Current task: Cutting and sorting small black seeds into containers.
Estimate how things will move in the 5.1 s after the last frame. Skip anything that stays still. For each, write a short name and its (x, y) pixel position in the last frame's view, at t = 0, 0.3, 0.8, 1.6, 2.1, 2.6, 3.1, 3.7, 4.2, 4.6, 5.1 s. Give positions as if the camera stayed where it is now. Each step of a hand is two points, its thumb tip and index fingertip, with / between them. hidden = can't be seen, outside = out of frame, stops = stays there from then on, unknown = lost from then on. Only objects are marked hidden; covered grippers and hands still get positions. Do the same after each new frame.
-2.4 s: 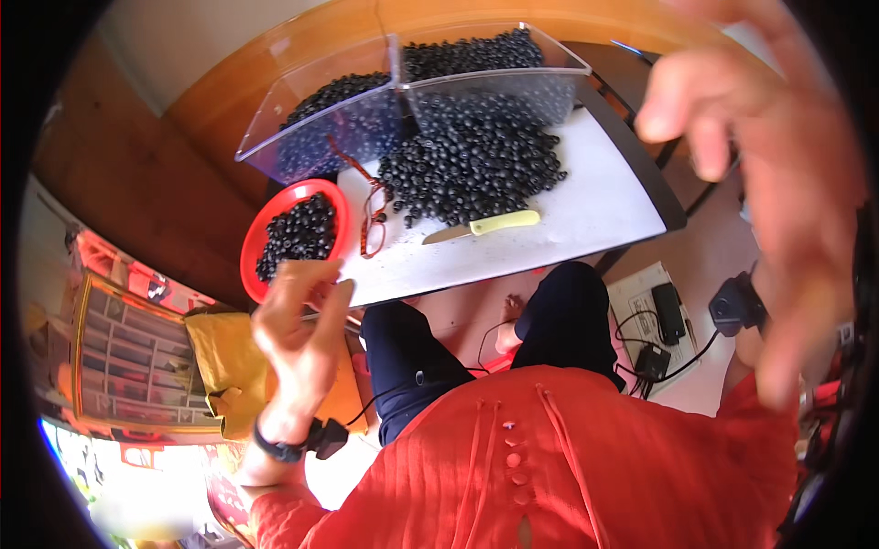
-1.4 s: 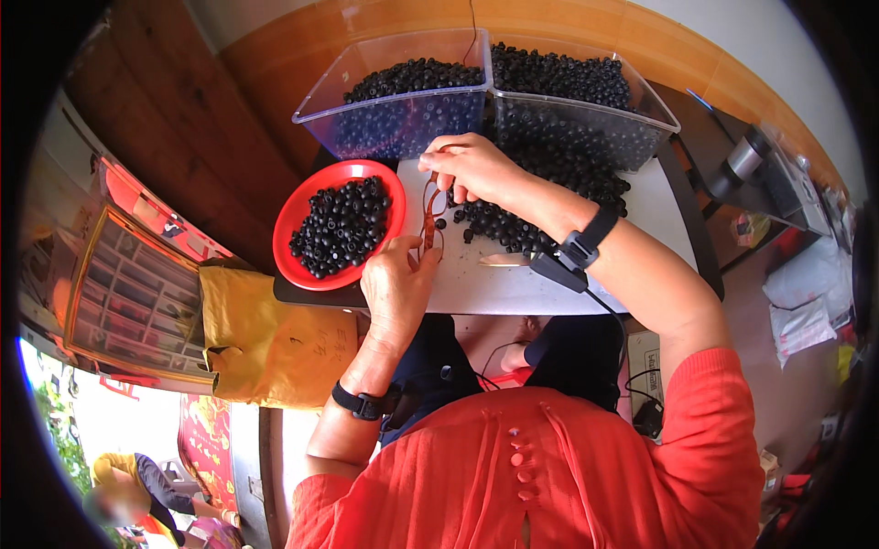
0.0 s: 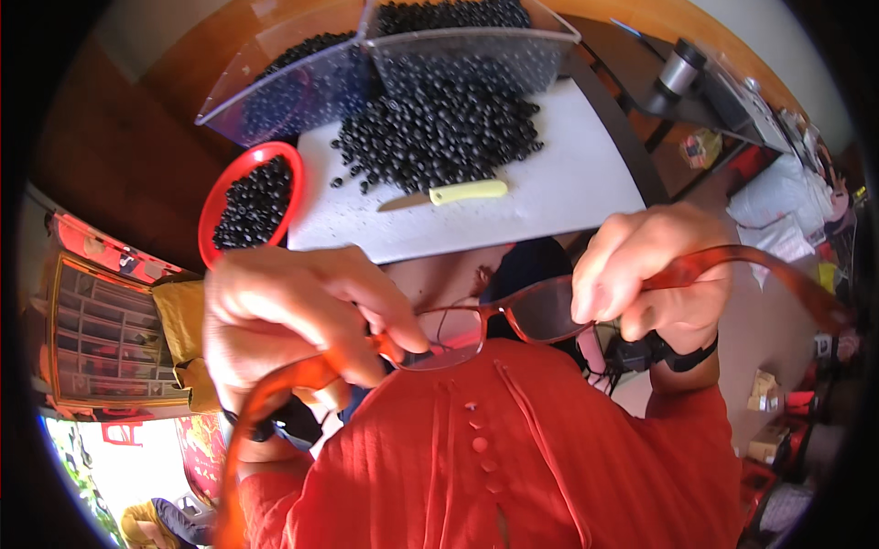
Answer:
red-brown framed eyeglasses: (490, 313) (560, 372) (571, 387) (566, 367) hidden hidden hidden hidden hidden hidden hidden
left hand: (333, 393)/(368, 378) (338, 526)/(367, 521) (372, 473)/(385, 511) (385, 435)/outside (143, 488)/(134, 496) outside outside unknown
right hand: (634, 352)/(610, 303) (683, 443)/(675, 401) (675, 465)/(668, 435) (701, 432)/(711, 450) (668, 482)/(668, 505) (668, 503)/(664, 519) (717, 446)/(712, 408) (519, 336)/(516, 304) (531, 328)/(531, 303) (584, 310)/(584, 311) (582, 385)/(577, 390)

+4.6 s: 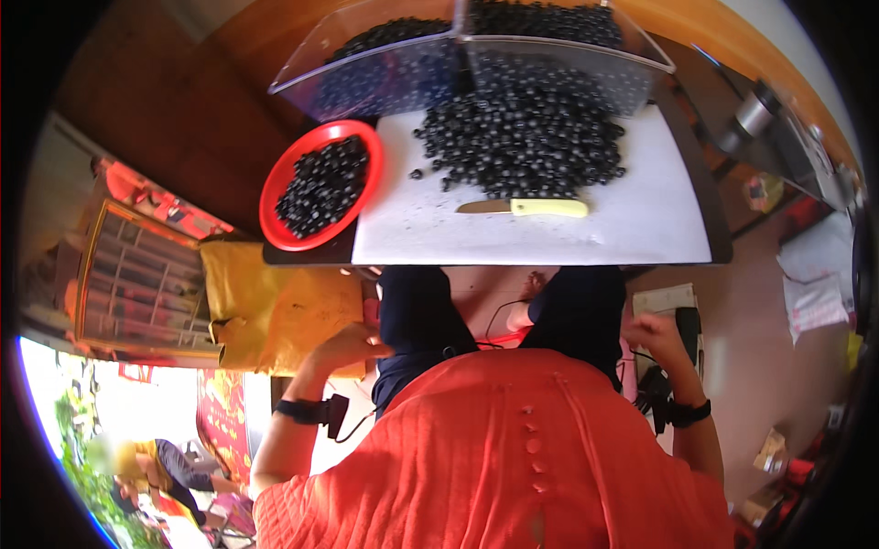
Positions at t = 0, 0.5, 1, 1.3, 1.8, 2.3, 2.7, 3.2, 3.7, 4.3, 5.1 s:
left hand: (396, 352)/(381, 350) (403, 409)/(389, 417) (403, 406)/(383, 390) (413, 424)/(392, 410) (400, 421)/(383, 406) outside/(512, 548) outside outside (431, 410)/(433, 373) (450, 194)/(437, 175) (440, 194)/(438, 174)
right hand: (626, 335)/(626, 336) (611, 409)/(605, 413) (596, 387)/(609, 387) (611, 382)/(620, 383) (593, 369)/(594, 355) (707, 414)/(722, 391) unknown

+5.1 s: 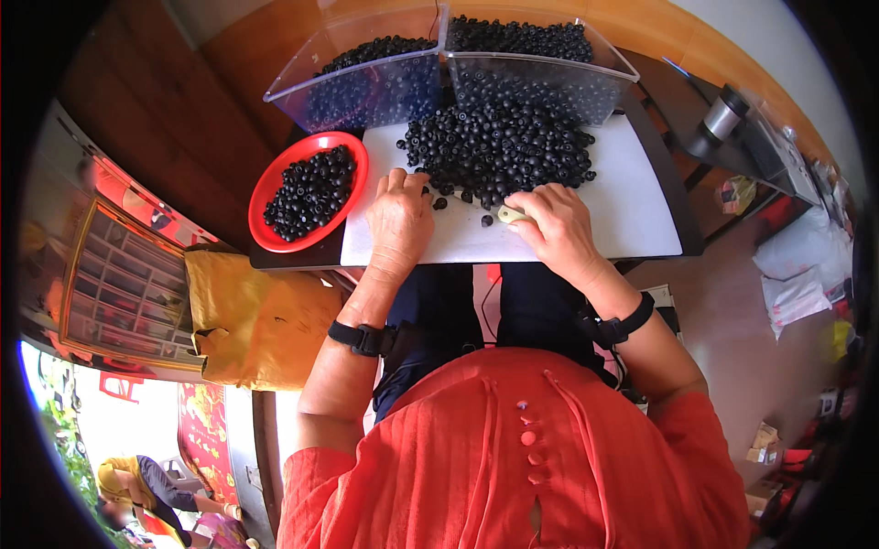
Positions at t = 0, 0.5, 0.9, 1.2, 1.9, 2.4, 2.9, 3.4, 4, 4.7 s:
small knife with pale yellow handle: (510, 214) (513, 209) (539, 195) (503, 220) (511, 229) (521, 204) (491, 216) (489, 217) (488, 218) (498, 213)
small black seed: hidden (416, 187) (416, 187) (413, 192) (418, 206) (438, 210) (450, 210) (452, 213) (453, 215) (442, 213)
left hand: (425, 200)/(424, 181) (489, 232)/(485, 219) (406, 214)/(400, 197) (413, 200)/(404, 180) (413, 214)/(411, 204) (427, 210)/(444, 201) (435, 211)/(452, 202) (436, 210)/(453, 205) (438, 209)/(461, 199) (432, 208)/(453, 198)
right hand: (518, 221)/(513, 204) (522, 208)/(513, 185) (549, 215)/(537, 179) (514, 222)/(506, 208) (524, 236)/(521, 227) (515, 214)/(511, 209) (491, 217)/(496, 223) (492, 219)/(497, 223) (489, 223)/(496, 225) (498, 221)/(503, 228)

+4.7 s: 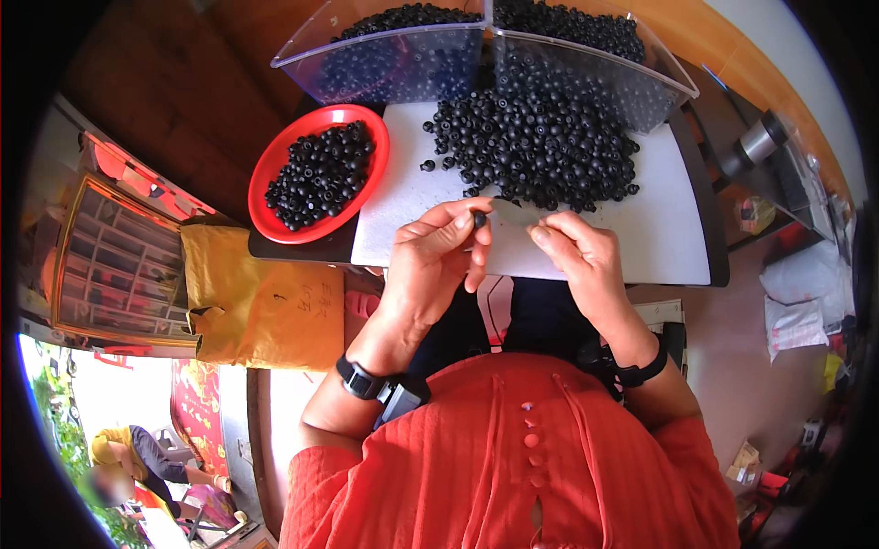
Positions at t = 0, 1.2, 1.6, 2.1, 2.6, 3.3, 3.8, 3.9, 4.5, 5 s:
small knife with pale yellow handle: (537, 222) (564, 220) (557, 232) (524, 215) (506, 223) (514, 224) (509, 235) (510, 232) (507, 236) (505, 240)
red plastic plate: (319, 173) (319, 173) (319, 173) (319, 173) (319, 173) (319, 173) (321, 177) (323, 174) (294, 178) outside
small black seed: hidden hidden hidden (456, 205) (471, 215) (441, 199) hidden hidden hidden hidden
left hand: (465, 209)/(489, 199) (443, 192)/(447, 181) (444, 220)/(443, 207) (453, 213)/(464, 200) (462, 213)/(478, 191) (432, 204)/(442, 182) (257, 216)/(245, 216) (258, 212)/(255, 216) (224, 220)/(229, 219) (215, 4)/(214, 9)
right hand: (536, 231)/(539, 237) (574, 230)/(565, 232) (564, 238)/(563, 233) (524, 224)/(536, 230) (511, 221)/(533, 237) (518, 226)/(529, 237) (510, 235)/(528, 245) (512, 233)/(530, 243) (507, 236)/(526, 244) (503, 241)/(522, 245)

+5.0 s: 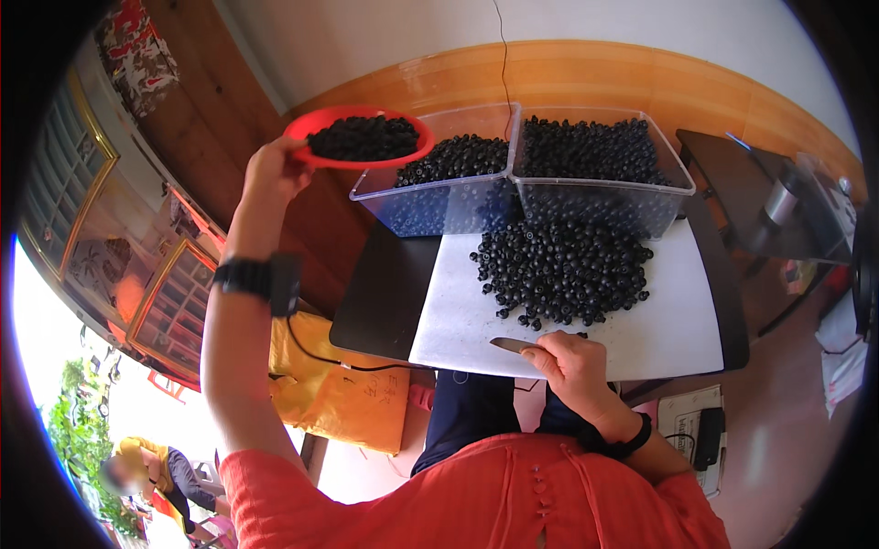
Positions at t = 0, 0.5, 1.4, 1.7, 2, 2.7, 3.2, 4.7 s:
small knife with pale yellow handle: (526, 349) (524, 351) (597, 320) (610, 321) (617, 320) (616, 321) (600, 331) (549, 343)
red plastic plate: (360, 139) (347, 109) (389, 291) stops
left hand: (299, 137)/(300, 140) (317, 110)/(314, 110) (336, 312)/(330, 306) (332, 320)/(315, 303) (496, 353)/(503, 343) (550, 352)/(559, 345) (504, 344)/(508, 336) (485, 341)/(489, 330)
right hand: (524, 349)/(541, 352) (522, 354)/(539, 354) (603, 327)/(603, 327) (613, 328)/(617, 331) (619, 326)/(622, 333) (621, 327)/(621, 329) (602, 334)/(612, 337) (554, 342)/(568, 347)

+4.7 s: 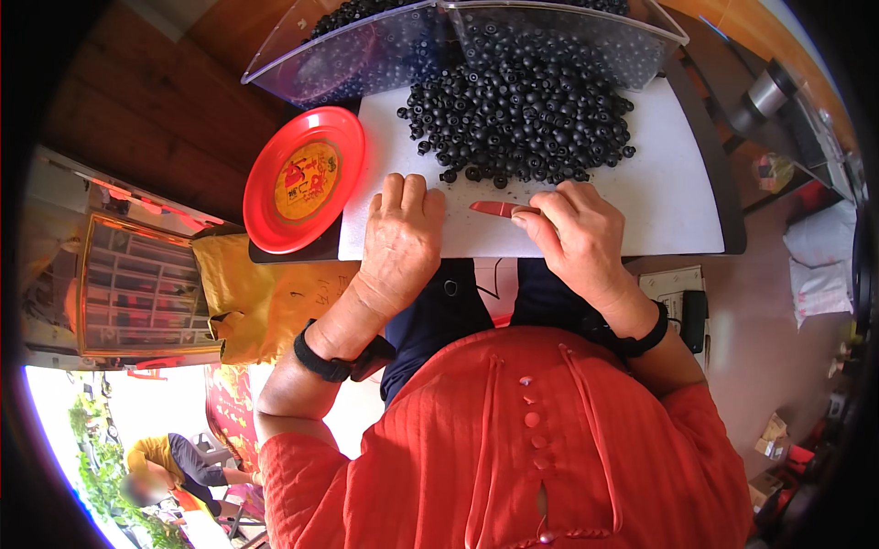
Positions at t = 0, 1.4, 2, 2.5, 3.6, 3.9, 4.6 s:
small knife with pale yellow handle: (516, 211) (517, 215) (514, 222) (568, 195) (526, 201) stops
small black seed: hidden (468, 213) (464, 214) hidden (341, 178) stops
left hand: (432, 218)/(436, 204) (462, 213)/(479, 190) (458, 217)/(475, 202) (363, 183)/(365, 168) (463, 200)/(478, 185) (474, 206)/(488, 186) (472, 208)/(488, 181)
right hand: (523, 210)/(542, 215) (518, 216)/(543, 228) (518, 223)/(537, 234) (574, 200)/(575, 212) (531, 208)/(536, 206) (525, 208)/(534, 210) (522, 206)/(533, 217)

